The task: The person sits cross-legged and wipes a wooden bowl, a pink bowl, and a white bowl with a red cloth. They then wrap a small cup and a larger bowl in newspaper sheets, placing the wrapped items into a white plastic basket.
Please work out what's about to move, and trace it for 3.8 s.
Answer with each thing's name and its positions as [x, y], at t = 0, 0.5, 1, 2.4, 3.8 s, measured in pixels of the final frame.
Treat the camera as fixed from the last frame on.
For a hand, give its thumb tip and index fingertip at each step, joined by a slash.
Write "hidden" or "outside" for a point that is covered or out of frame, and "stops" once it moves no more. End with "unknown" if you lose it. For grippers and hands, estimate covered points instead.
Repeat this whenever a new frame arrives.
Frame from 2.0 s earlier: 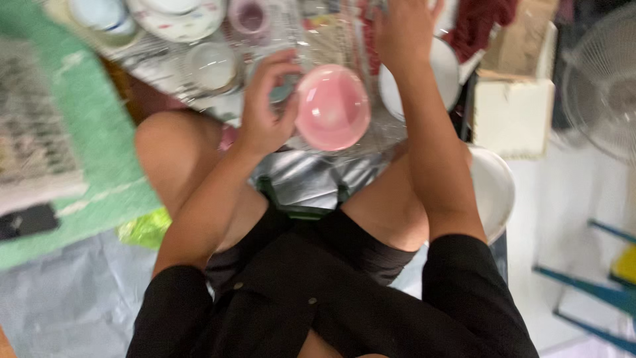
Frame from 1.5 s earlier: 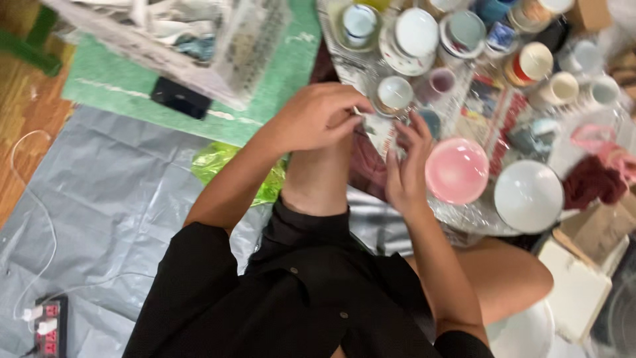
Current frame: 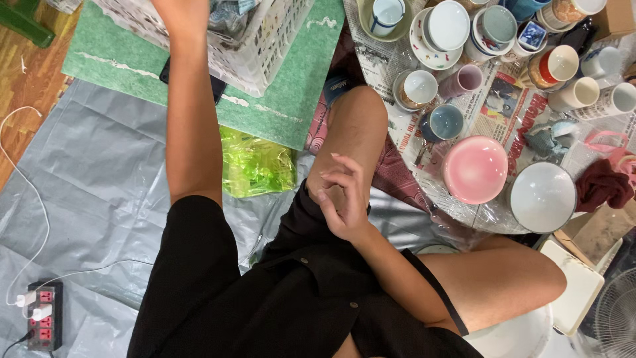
small newspaper sheet with blue lettering: hidden [406, 172] [418, 184] [413, 180] [438, 191]
right hand: [322, 189]/[328, 176] [424, 191]/[393, 167] [420, 205]/[414, 195] [384, 228]/[387, 222] [419, 222]/[449, 213]

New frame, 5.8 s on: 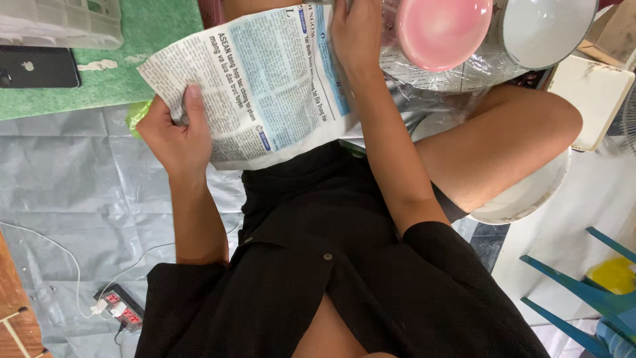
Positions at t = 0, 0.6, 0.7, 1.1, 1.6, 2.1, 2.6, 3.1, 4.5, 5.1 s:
small blue cup: hidden [344, 5] [344, 3] [335, 22] [262, 96] [256, 96] [250, 108] [262, 110] hidden hidden
small newspaper sheet with blue lettering: [253, 87] [275, 86] [270, 86] [261, 91] [261, 78] [260, 82] [235, 86] [276, 94] [257, 126] [259, 136]
left hand: [192, 84]/[188, 75] [313, 128]/[290, 74] [306, 126]/[285, 69] [252, 131]/[251, 94] [269, 125]/[251, 99] [214, 104]/[183, 57] [170, 67]/[171, 61] [232, 133]/[240, 125] [212, 65]/[204, 39] [257, 95]/[269, 97]
right hand: outside [319, 14]/outside [324, 17]/outside [303, 68]/[313, 55] [275, 123]/[290, 128] [275, 124]/[286, 128] [277, 126]/[283, 131] [270, 133]/[269, 127] [276, 133]/[266, 117] [267, 136]/[270, 121]

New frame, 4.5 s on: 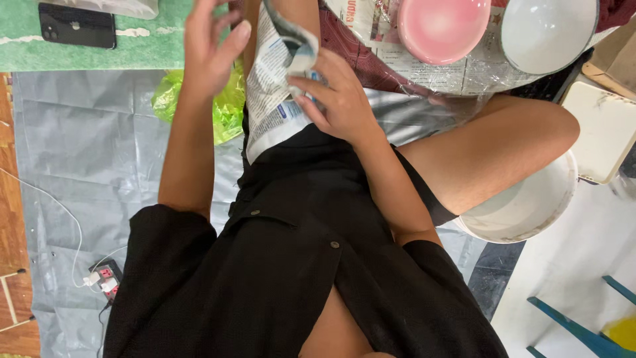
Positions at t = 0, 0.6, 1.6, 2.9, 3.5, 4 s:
small newspaper sheet with blue lettering: [281, 89] [282, 99] [275, 101] [272, 90] [261, 75] [268, 76]
left hand: [250, 24]/[246, 0] [285, 61]/[296, 61] [279, 93]/[288, 71] [275, 122]/[278, 117] [257, 77]/[247, 71] [284, 109]/[241, 37]
right hand: [298, 100]/[291, 81] [288, 102]/[294, 85] [291, 108]/[287, 86] [287, 101]/[256, 53] [288, 103]/[261, 88] [296, 99]/[282, 91]

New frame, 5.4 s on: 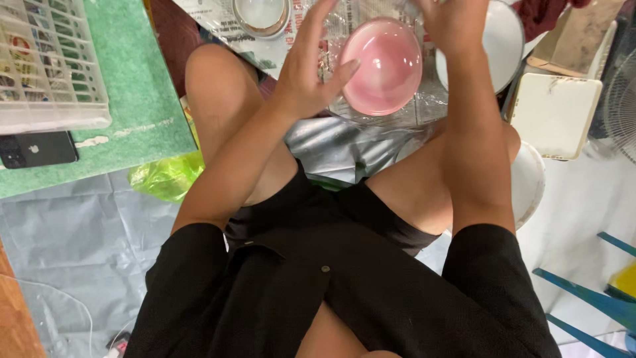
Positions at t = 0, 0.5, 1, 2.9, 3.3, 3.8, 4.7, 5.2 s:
large newspaper sheet with blue band and photos: hidden hidden hidden hidden [263, 175] [359, 147] [337, 147] [351, 128]
left hand: [356, 66]/[333, 5] [354, 63]/[351, 16] [340, 76]/[343, 41] unknown

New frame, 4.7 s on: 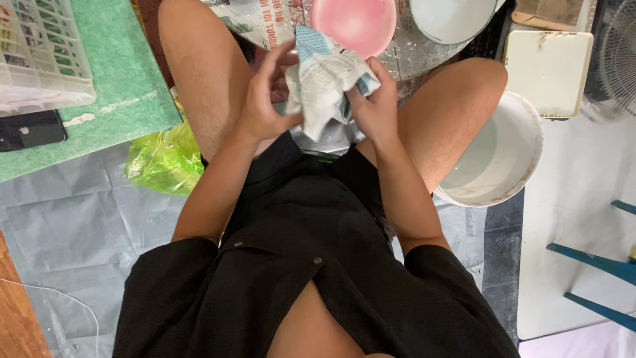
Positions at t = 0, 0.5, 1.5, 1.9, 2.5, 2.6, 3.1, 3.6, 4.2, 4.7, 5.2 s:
pink bowl: [354, 20] [354, 20] [354, 20] [354, 20] [354, 20] [354, 20] [354, 20] [354, 20] [354, 20] [342, 32] [353, 33]
large newspaper sheet with blue band and photos: [326, 82] [341, 68] [330, 91] [298, 86] [289, 120] [273, 117] [186, 108] [194, 126] [207, 111] [199, 109] [197, 107]
left hand: [308, 110]/[291, 52] [261, 68]/[262, 62] [318, 102]/[305, 89] [332, 112]/[322, 73] [195, 56]/[192, 52] [159, 41]/[164, 48] [65, 91]/[69, 97] [73, 116]/[80, 115] [247, 133]/[218, 94] [247, 127]/[228, 83] [243, 117]/[225, 85]
right hand: [349, 82]/[352, 77] [426, 63]/[410, 50] [364, 86]/[379, 82] [317, 122]/[334, 110] [396, 84]/[400, 77] [376, 85]/[381, 74] [273, 68]/[259, 31] [272, 111]/[288, 88] [313, 71]/[309, 73] [351, 45]/[330, 63] [359, 50]/[344, 57]

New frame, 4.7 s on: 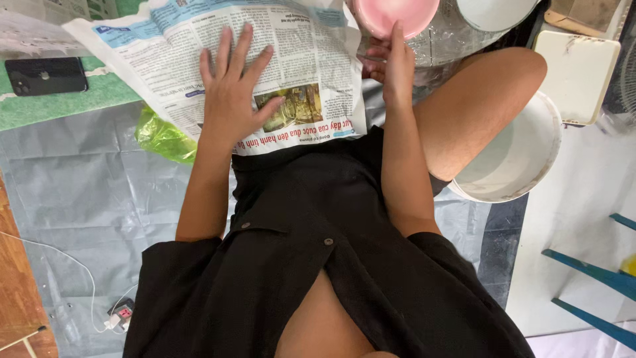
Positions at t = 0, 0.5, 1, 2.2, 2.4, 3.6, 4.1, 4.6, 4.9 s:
pink bowl: [396, 10] [407, 12] [403, 34] [243, 80] [241, 83] [252, 83] [241, 121] [243, 127] [243, 127]
large newspaper sheet with blue band and photos: [238, 75] [237, 72] [231, 78] [223, 93] [226, 92] [267, 97] [241, 101] [250, 104] [257, 108]
left hand: [284, 99]/[271, 51] [281, 89]/[268, 52] [274, 80]/[270, 50] [140, 67]/[107, 60] [147, 75]/[144, 71] [219, 67]/[199, 35] [209, 70]/[208, 48] [227, 62]/[232, 40] [229, 65]/[241, 56]
right hand: [400, 25]/[372, 43] [407, 32]/[388, 38] [403, 60]/[386, 44] [272, 66]/[271, 69] [269, 69]/[271, 73] [318, 45]/[315, 50] [239, 135]/[236, 108] [268, 119]/[247, 111] [321, 112]/[297, 100]

